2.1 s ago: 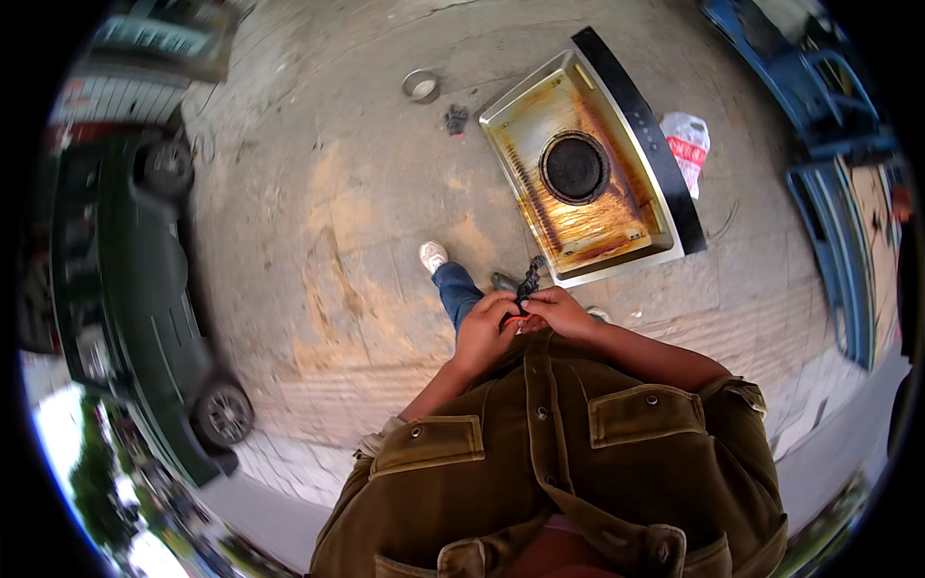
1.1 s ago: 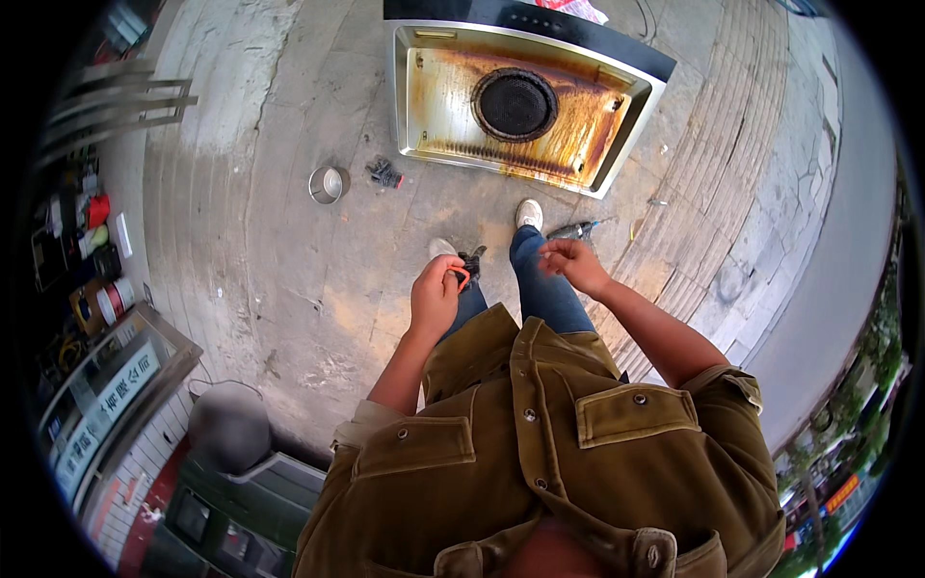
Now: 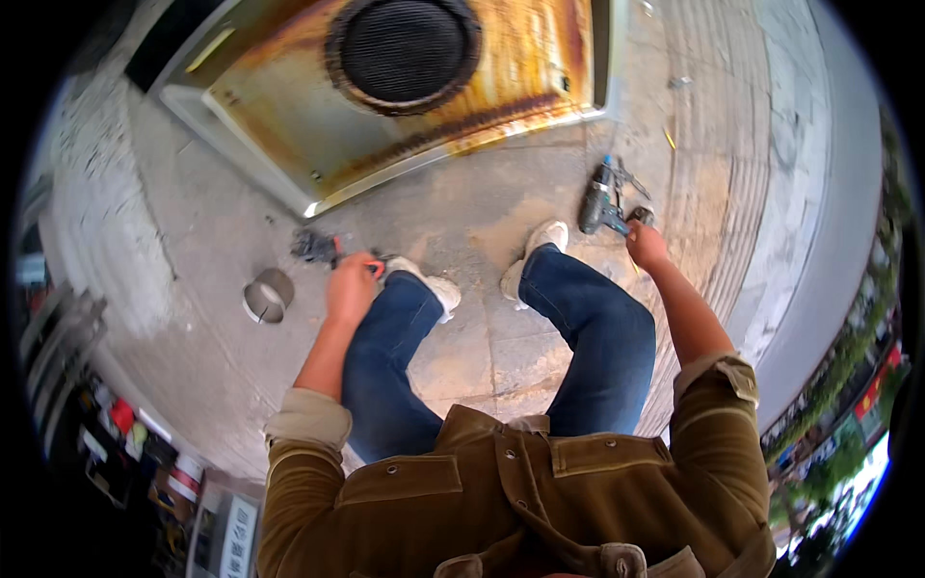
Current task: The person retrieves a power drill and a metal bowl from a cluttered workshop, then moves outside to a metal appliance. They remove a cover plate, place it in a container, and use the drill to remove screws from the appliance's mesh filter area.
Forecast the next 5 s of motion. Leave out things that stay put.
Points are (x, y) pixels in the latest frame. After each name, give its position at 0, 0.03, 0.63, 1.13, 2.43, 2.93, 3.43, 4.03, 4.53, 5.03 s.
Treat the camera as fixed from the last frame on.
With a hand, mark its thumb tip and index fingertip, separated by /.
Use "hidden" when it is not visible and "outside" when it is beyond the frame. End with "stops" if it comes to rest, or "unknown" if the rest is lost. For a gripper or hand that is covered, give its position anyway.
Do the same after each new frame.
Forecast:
teal and black cordless drill: (601, 199) (601, 199) (599, 194) (663, 184) (494, 191) (492, 184) (476, 164) (488, 181) (523, 197) (509, 217)
dark work glove with orange cuff: (356, 260) (344, 262) (363, 235) stops
left hand: (367, 272)/(371, 264) (366, 270)/(370, 261) (403, 210)/(408, 192) (437, 205)/(443, 190) (489, 124)/(493, 127) (479, 120)/(491, 125) (424, 121)/(445, 125) (389, 117)/(409, 118) (390, 112)/(400, 113) (238, 262)/(227, 264)
right hand: (630, 234)/(629, 222) (631, 235)/(630, 222) (606, 220)/(615, 199) (647, 203)/(663, 193) (526, 203)/(528, 190) (532, 198)/(538, 176) (539, 185)/(539, 163) (537, 197)/(542, 177) (558, 203)/(561, 190) (553, 211)/(549, 195)

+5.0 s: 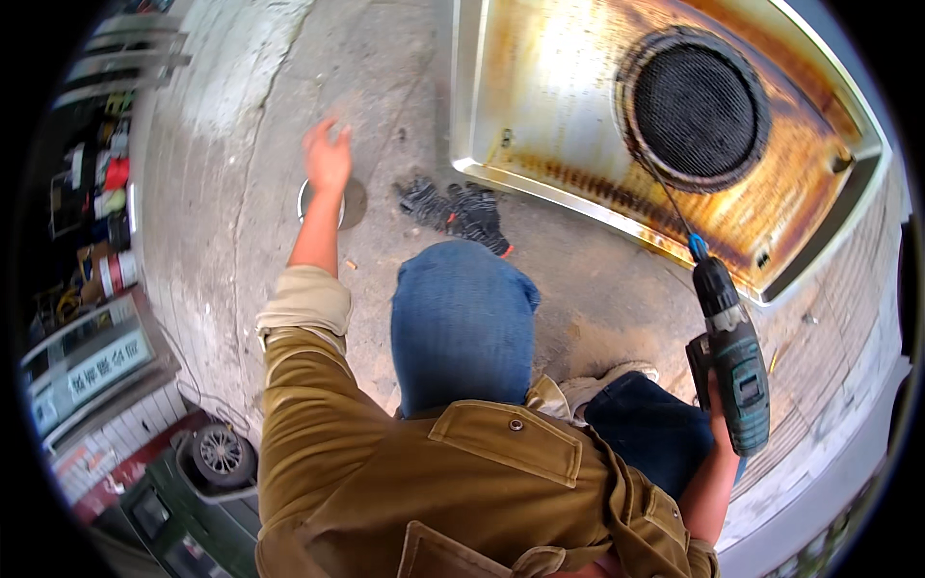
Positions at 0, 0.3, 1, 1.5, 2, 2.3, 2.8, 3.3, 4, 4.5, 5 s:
teal and black cordless drill: (734, 364) (744, 346) (705, 338) (699, 342) (694, 335) (697, 312) (686, 293) (678, 292) (680, 293) (656, 289) (655, 292)
small round metal bowl: (338, 204) (338, 204) (400, 128) stops
left hand: (350, 134)/(335, 125) (321, 236)/(310, 249) (426, 142)/(420, 125) (527, 159)/(536, 145) (413, 129)/(409, 125) (405, 128)/(397, 129) (646, 220)/(642, 229) (664, 223)/(666, 227) (664, 223)/(671, 224) (605, 173)/(610, 178) (638, 159)/(639, 159)
right hand: (717, 375)/(724, 357) (714, 365)/(727, 348) (681, 359)/(689, 342) (676, 366)/(688, 351) (676, 354)/(683, 342) (691, 337)/(699, 326) (685, 321)/(700, 299) (681, 321)/(698, 296) (683, 319)/(701, 293) (696, 308)/(700, 281) (683, 312)/(693, 283)

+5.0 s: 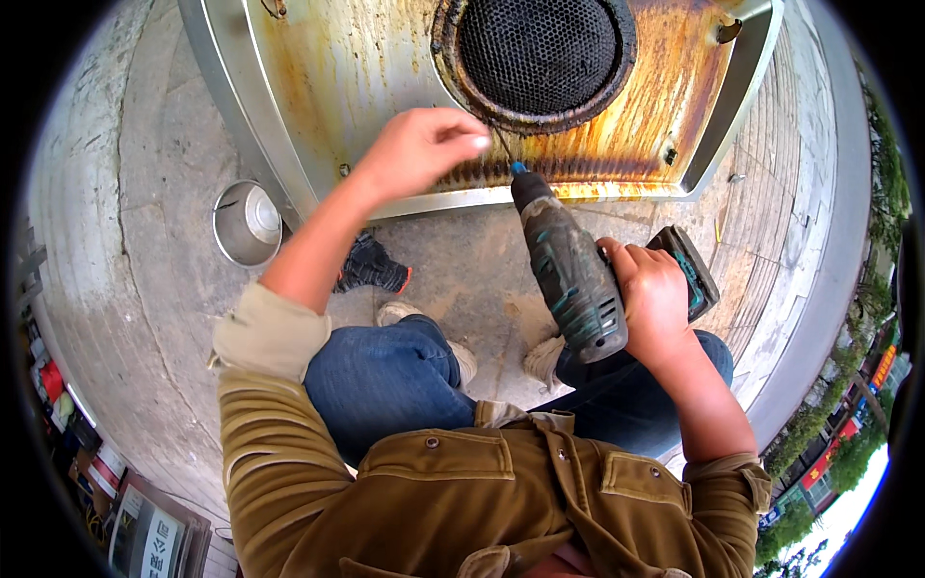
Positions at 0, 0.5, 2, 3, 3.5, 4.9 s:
teal and black cordless drill: (572, 275) (530, 244) (551, 312) (543, 286) (541, 286) (528, 202)
left hand: (493, 146)/(494, 139) (600, 364)/(628, 331) (501, 210)/(504, 194) (522, 206)/(513, 197) (518, 192)/(521, 211) (468, 80)/(485, 96)
right hand: (611, 282)/(610, 247) (559, 302)/(574, 276) (564, 329)/(571, 298) (554, 311)/(564, 275) (549, 311)/(561, 288) (532, 240)/(553, 212)

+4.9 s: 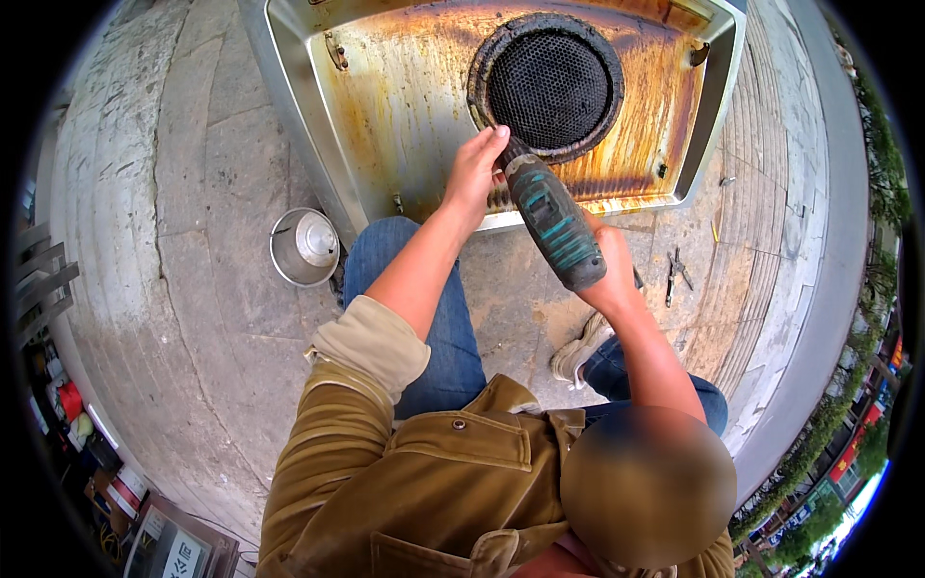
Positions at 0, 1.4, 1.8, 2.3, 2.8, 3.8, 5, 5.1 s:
teal and black cordless drill: (552, 217) (609, 248) (649, 297) (687, 244) (664, 120) (646, 91) (659, 90) (648, 79)
left hand: (502, 130)/(514, 140) (464, 133)/(478, 135) (478, 115)/(487, 132) (293, 221)/(293, 216) (562, 60)/(570, 66) (526, 38)/(548, 50) (659, 100)/(641, 41) (639, 87)/(620, 27)
right hand: (558, 243)/(570, 223) (598, 283)/(600, 263) (632, 332)/(632, 316) (663, 284)/(665, 261) (655, 166)/(660, 144) (646, 135)/(654, 119) stops

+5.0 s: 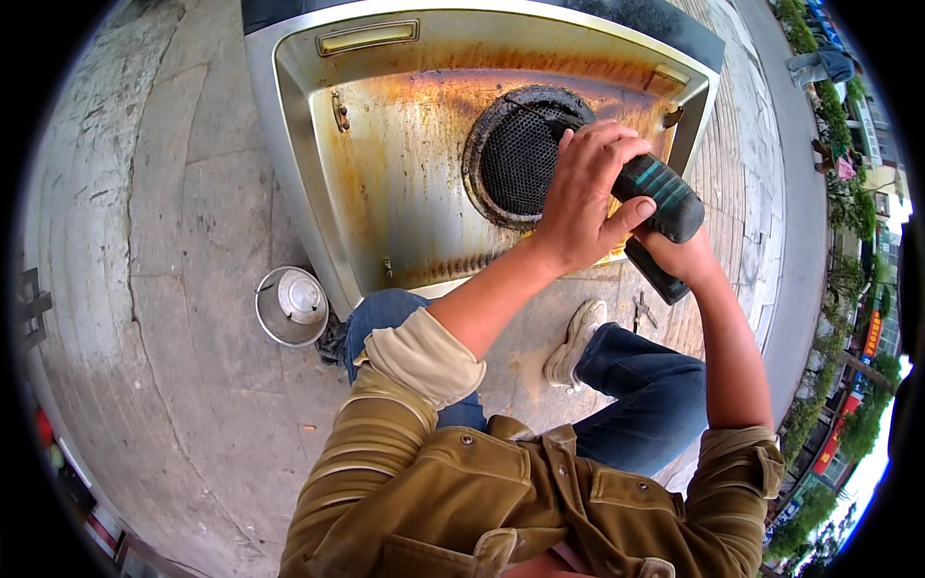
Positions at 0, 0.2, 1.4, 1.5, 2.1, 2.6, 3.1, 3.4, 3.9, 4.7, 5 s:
teal and black cordless drill: (649, 185) (642, 177) (587, 182) (587, 193) (623, 248) (684, 257) (696, 245) (702, 232) (674, 210) (676, 198) (676, 197)
left hand: (655, 207)/(642, 145) (642, 200)/(627, 134) (668, 269)/(667, 262) (661, 283)/(662, 276) (494, 147)/(494, 139) (501, 98)/(504, 98) (418, 128)/(416, 121) (271, 268)/(273, 263) (544, 186)/(536, 169) (655, 165)/(648, 153) (652, 165)/(645, 150)
right hand: (630, 219)/(634, 198) (632, 214)/(637, 199) (611, 249)/(614, 227) (607, 253)/(611, 233) (621, 265)/(622, 245) (661, 287)/(662, 271) (672, 278)/(673, 267) (680, 262)/(680, 255) (653, 245)/(656, 232) (659, 225)/(664, 216) (658, 228)/(662, 213)

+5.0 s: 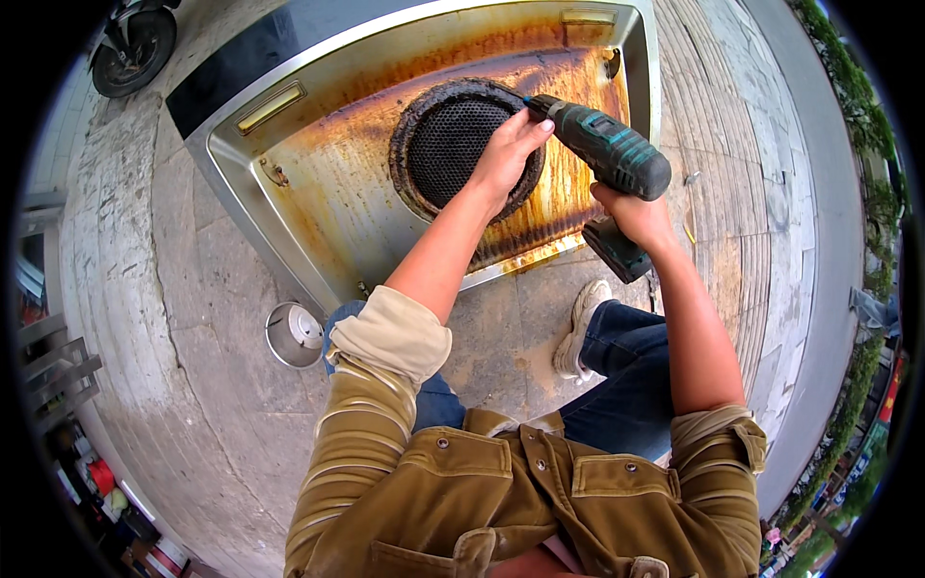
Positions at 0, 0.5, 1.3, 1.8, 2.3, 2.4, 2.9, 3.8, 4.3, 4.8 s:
teal and black cordless drill: (607, 149) (591, 127) (606, 159) (601, 182) (654, 207) (652, 211) (658, 221) (637, 198) stops
left hand: (553, 122)/(557, 108) (292, 8)/outside outside/(275, 9) (291, 4)/(273, 9) (372, 19)/(360, 3) (463, 60)/(457, 45) (496, 82)/(490, 79) (280, 326)/(276, 325) (276, 281)/(270, 281) (269, 234)/(265, 233)
right hand: (598, 189)/(602, 171) (602, 168)/(606, 150) (602, 193)/(608, 179) (596, 214)/(601, 201) (641, 243)/(644, 228) (645, 247)/(648, 232) (650, 256)/(653, 241) (634, 235)/(637, 215) stops

